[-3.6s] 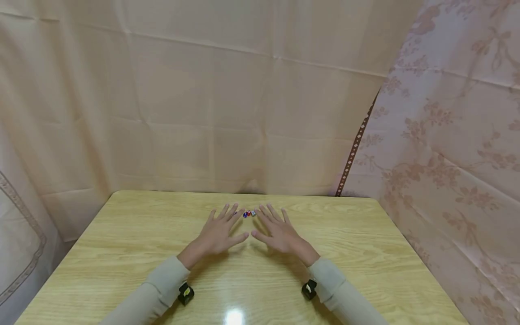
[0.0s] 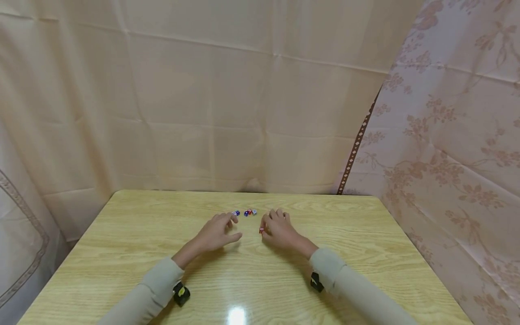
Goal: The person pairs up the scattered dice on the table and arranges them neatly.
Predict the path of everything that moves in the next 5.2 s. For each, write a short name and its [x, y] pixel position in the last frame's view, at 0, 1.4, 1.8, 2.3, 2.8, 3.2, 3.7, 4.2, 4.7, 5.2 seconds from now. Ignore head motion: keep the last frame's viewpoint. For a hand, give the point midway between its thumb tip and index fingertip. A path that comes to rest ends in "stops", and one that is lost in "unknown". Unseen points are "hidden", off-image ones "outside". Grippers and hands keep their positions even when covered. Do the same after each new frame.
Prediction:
red die: [262, 230] [242, 239] [241, 239] stops
left hand: [240, 228] [238, 238] stops
right hand: [263, 232] [244, 239] [241, 239] [241, 238] [241, 238] [241, 239] [245, 226] [249, 217] [252, 212] [251, 212]

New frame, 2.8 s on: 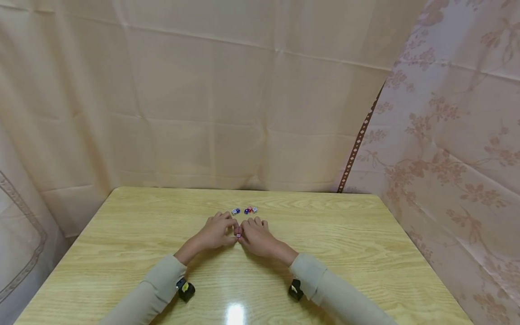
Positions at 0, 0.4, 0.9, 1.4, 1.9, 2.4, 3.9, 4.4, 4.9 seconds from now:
red die: [250, 209] [250, 209] [250, 209] [250, 209] [250, 209] [250, 211] [254, 227] [252, 236] [248, 237]
right hand: [241, 236] [241, 237] [245, 223] [249, 215] [252, 210] [251, 210] [255, 229] [253, 237] [249, 238]

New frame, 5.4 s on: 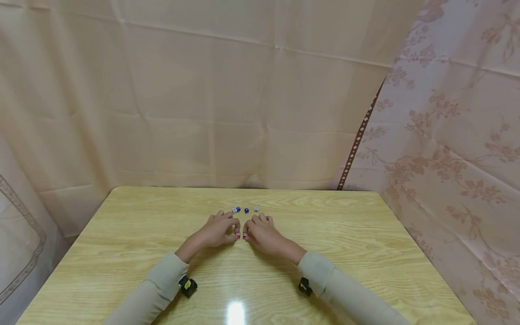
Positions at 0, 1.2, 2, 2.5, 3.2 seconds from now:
left hand: [237, 236] [237, 236] [237, 237] [237, 237] [235, 210]

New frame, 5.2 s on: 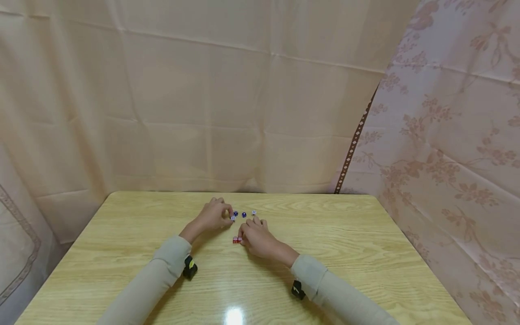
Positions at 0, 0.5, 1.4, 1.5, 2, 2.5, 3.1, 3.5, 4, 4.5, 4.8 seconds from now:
right hand: [241, 240] [241, 240] [241, 240] [242, 240] [241, 240] [241, 236] [248, 221] [254, 214] stops

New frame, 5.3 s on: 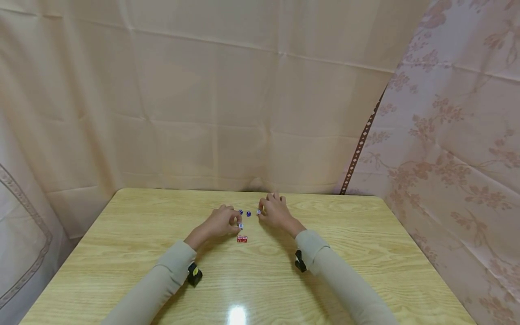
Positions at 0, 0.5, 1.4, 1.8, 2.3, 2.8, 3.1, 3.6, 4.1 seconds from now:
white die: [259, 212] [258, 215] [251, 223] [247, 225] stops
right hand: [260, 214] [260, 217] [252, 224] [249, 227] stops

